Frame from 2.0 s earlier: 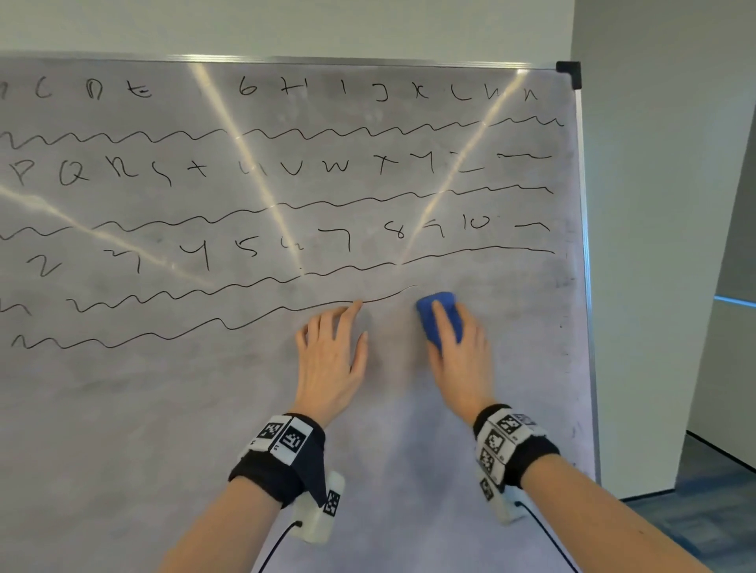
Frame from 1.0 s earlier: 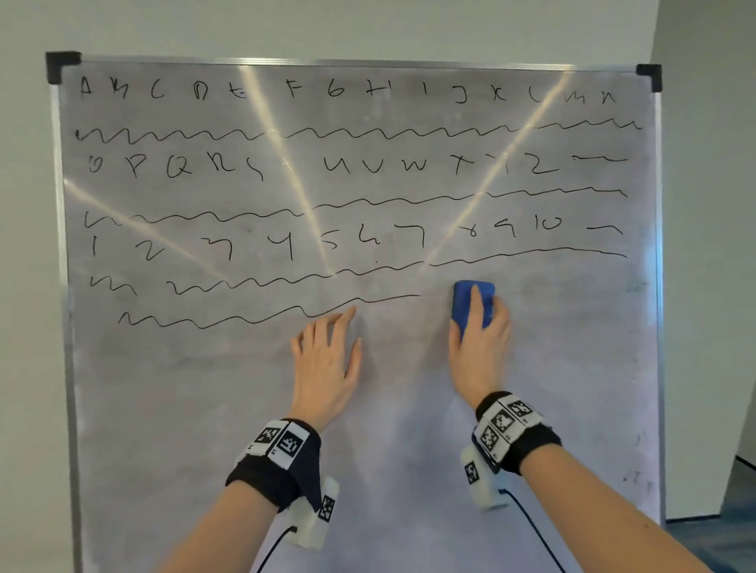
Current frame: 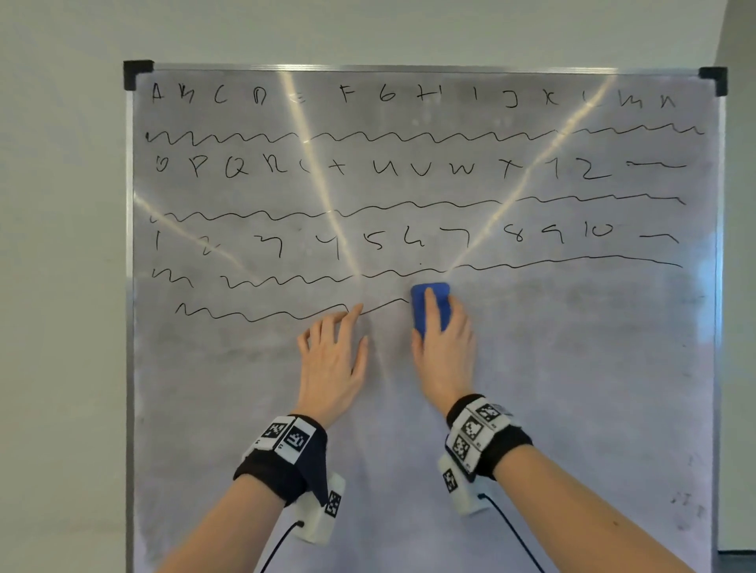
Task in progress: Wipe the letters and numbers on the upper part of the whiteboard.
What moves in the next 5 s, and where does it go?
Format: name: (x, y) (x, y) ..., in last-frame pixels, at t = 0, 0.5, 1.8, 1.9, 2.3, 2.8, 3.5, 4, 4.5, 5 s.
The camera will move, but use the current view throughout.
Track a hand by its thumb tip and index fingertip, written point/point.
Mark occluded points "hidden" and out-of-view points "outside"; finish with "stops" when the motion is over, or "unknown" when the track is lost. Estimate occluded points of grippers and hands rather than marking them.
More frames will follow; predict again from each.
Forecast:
blue whiteboard eraser: (431, 311) (403, 317) (390, 346) (390, 346) (316, 317) (311, 317) (346, 338) (331, 329) (290, 335) (280, 342)
left hand: (363, 338)/(358, 309) (359, 340)/(354, 310) (366, 359)/(381, 324) (366, 350)/(396, 324) (315, 347)/(321, 301) (316, 342)/(315, 301) (348, 361)/(357, 325) (336, 347)/(335, 312) (295, 354)/(291, 317) (278, 365)/(281, 327)
right hand: (414, 337)/(429, 294) (394, 347)/(400, 302) (400, 358)/(412, 312) (416, 339)/(432, 297) (409, 334)/(420, 293) (380, 340)/(386, 301) (359, 357)/(360, 316) (374, 355)/(372, 313) (332, 350)/(333, 309) (290, 342)/(297, 304)

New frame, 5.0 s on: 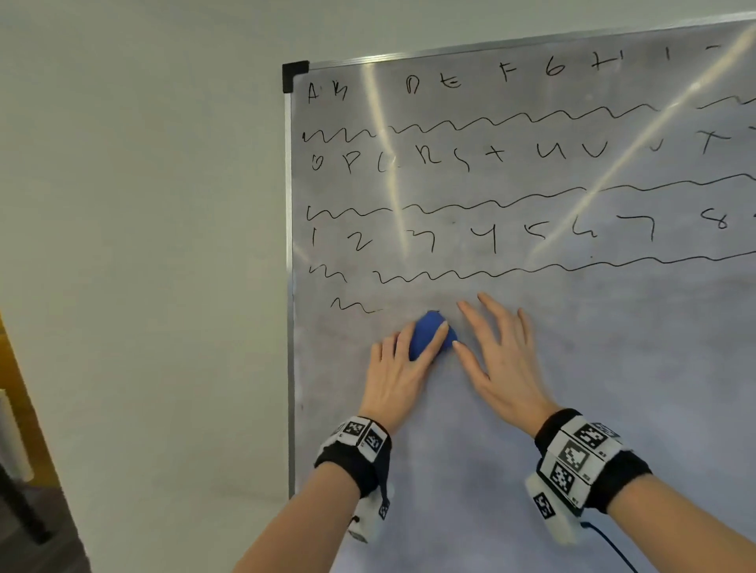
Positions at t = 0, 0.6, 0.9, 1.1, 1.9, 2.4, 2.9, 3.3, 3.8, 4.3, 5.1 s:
blue whiteboard eraser: (431, 338) (352, 318) (367, 332) (327, 319) (317, 277) (340, 287) (372, 298) (400, 295) (426, 299) (439, 286) (422, 280)
left hand: (426, 361)/(436, 324) (355, 340)/(353, 301) (372, 353)/(369, 317) (340, 338)/(324, 305) (332, 299)/(312, 267) (353, 305)/(338, 271) (380, 320)/(371, 282) (403, 320)/(399, 280) (426, 323)/(426, 284) (448, 309)/(438, 273) (443, 302)/(421, 264)
right hand: (459, 341)/(464, 301) (428, 342)/(432, 302) (419, 346)/(421, 308) (420, 345)/(422, 306) (414, 344)/(416, 306) (421, 346)/(423, 307) (425, 339)/(426, 300) (461, 338)/(463, 300) (496, 340)/(499, 299) (506, 333)/(508, 293) (512, 338)/(516, 298)

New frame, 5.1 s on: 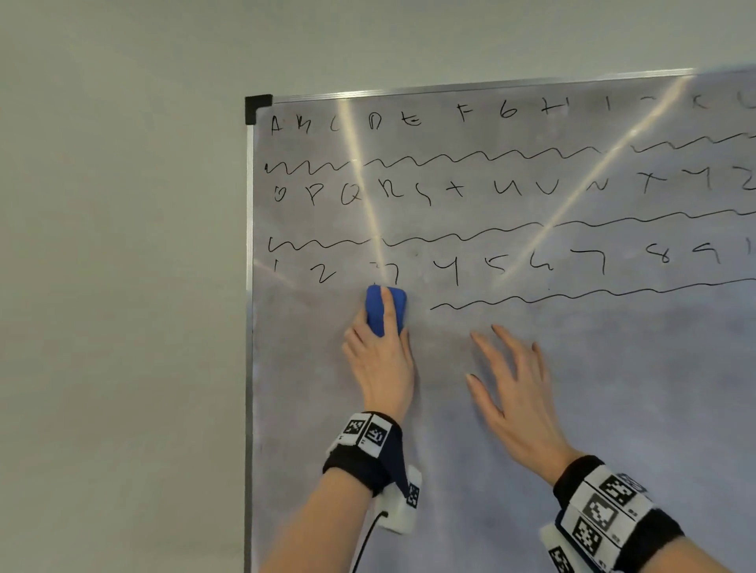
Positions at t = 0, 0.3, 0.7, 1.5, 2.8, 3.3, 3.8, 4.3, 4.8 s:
blue whiteboard eraser: (385, 312) (469, 324) (382, 325) (499, 322) (509, 339) (517, 322) (540, 320) (596, 309) (617, 310)
left hand: (407, 334)/(384, 296) (476, 348)/(467, 309) (406, 341)/(378, 307) (521, 342)/(495, 305) (507, 352)/(498, 319) (482, 334)/(464, 302) (479, 345)/(460, 308) stops
right hand: (473, 374)/(476, 332) (526, 365)/(528, 323) (534, 363)/(533, 320) (587, 357)/(582, 314) (515, 368)/(503, 338) (517, 357)/(518, 311) (541, 354)/(540, 310) (583, 344)/(592, 298) (595, 339)/(616, 298)

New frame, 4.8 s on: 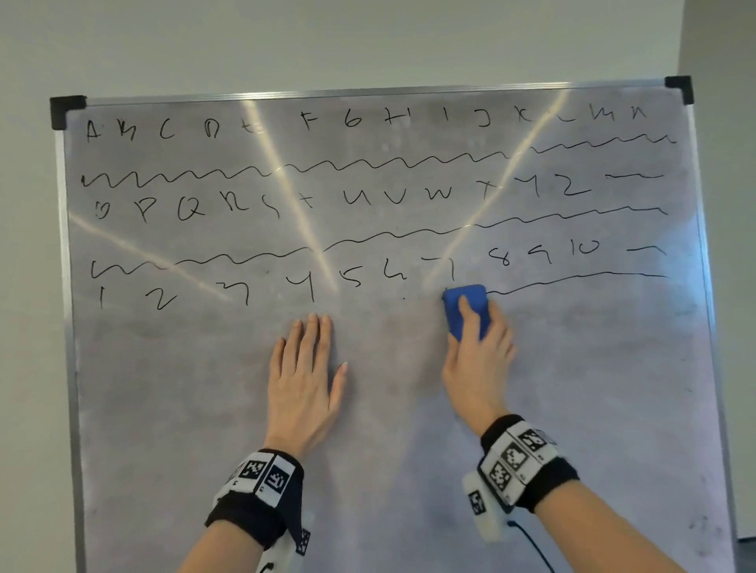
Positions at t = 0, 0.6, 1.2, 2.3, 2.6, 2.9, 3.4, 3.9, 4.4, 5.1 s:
blue whiteboard eraser: (468, 314) (451, 322) (539, 302) (530, 315) (562, 298) (624, 289) (604, 291) (640, 301) (666, 254) (672, 269)
left hand: (340, 363)/(322, 323) (425, 349)/(420, 308) (433, 339)/(417, 300) (493, 337)/(478, 299) (496, 337)/(476, 299) (498, 337)/(477, 297) stops
right hand: (452, 344)/(464, 303) (453, 359)/(446, 313) (523, 329)/(538, 291) (538, 350)/(533, 306) (553, 329)/(564, 288) (604, 310)/(623, 277) (592, 319)/(604, 279) (628, 326)/(639, 292) (650, 273)/(668, 241) (655, 286)/(675, 258)

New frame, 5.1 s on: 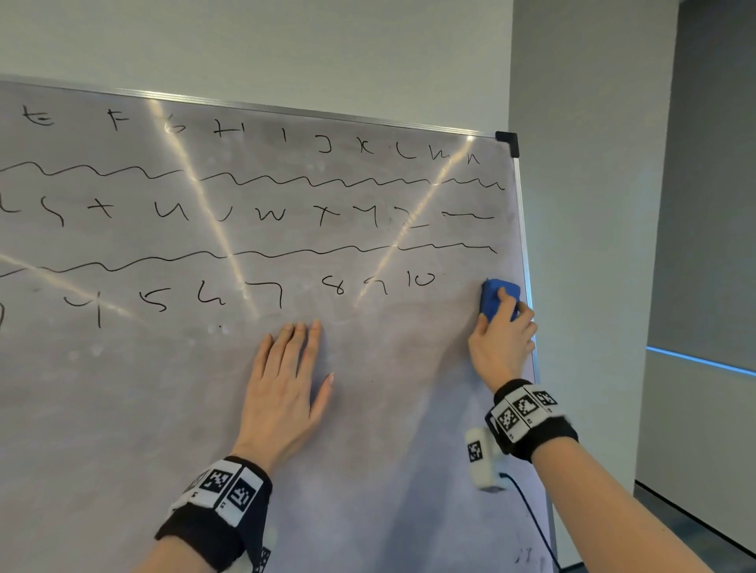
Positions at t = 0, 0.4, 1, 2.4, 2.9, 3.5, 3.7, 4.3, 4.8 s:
blue whiteboard eraser: (500, 304) (464, 286) (400, 295) (392, 318) (373, 295) (322, 313) (350, 294) (252, 319) (253, 328)
left hand: (327, 372)/(309, 326) (328, 372)/(310, 327) (327, 373)/(311, 326) (277, 383)/(264, 334) (242, 383)/(228, 335) (240, 383)/(228, 336) (241, 385)/(230, 335) (149, 388)/(145, 337) (147, 393)/(142, 336)
right hand: (486, 319)/(502, 293) (452, 306)/(464, 274) (388, 330)/(395, 288) (383, 351)/(388, 309) (359, 323)/(371, 286) (317, 351)/(319, 305) (339, 316)/(352, 280) (253, 359)/(248, 310) (256, 367)/(248, 319)

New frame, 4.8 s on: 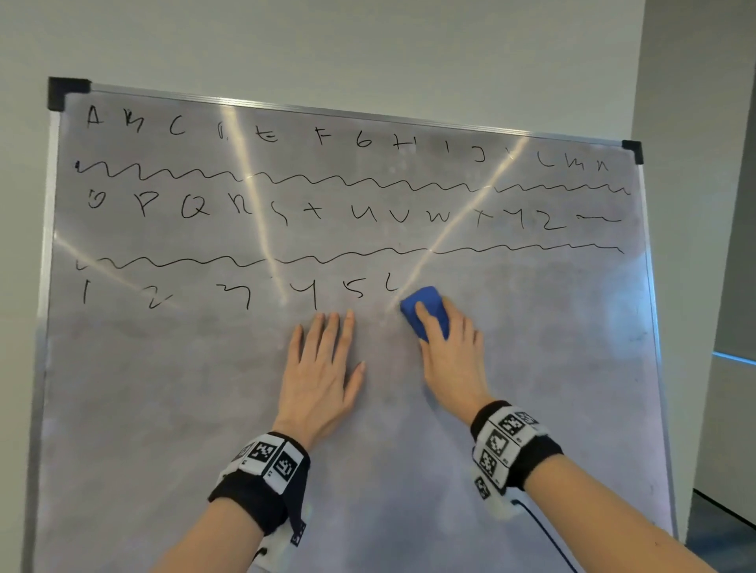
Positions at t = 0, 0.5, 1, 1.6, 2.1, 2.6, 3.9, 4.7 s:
blue whiteboard eraser: (426, 314) (429, 304) (404, 285) (356, 319) (364, 325) (363, 332) (300, 304) (251, 316)
left hand: (359, 364)/(346, 318) (321, 376)/(309, 330) (317, 374)/(301, 331) (321, 376)/(300, 329) (310, 364)/(300, 321) (376, 372)/(373, 328) (318, 335)/(310, 291) (243, 355)/(257, 307)
right hand: (426, 348)/(425, 307) (420, 336)/(425, 296) (395, 321)/(402, 276) (368, 357)/(352, 309) (354, 352)/(359, 306) (411, 322)/(418, 295) (353, 320)/(364, 289) (327, 317)/(345, 290)

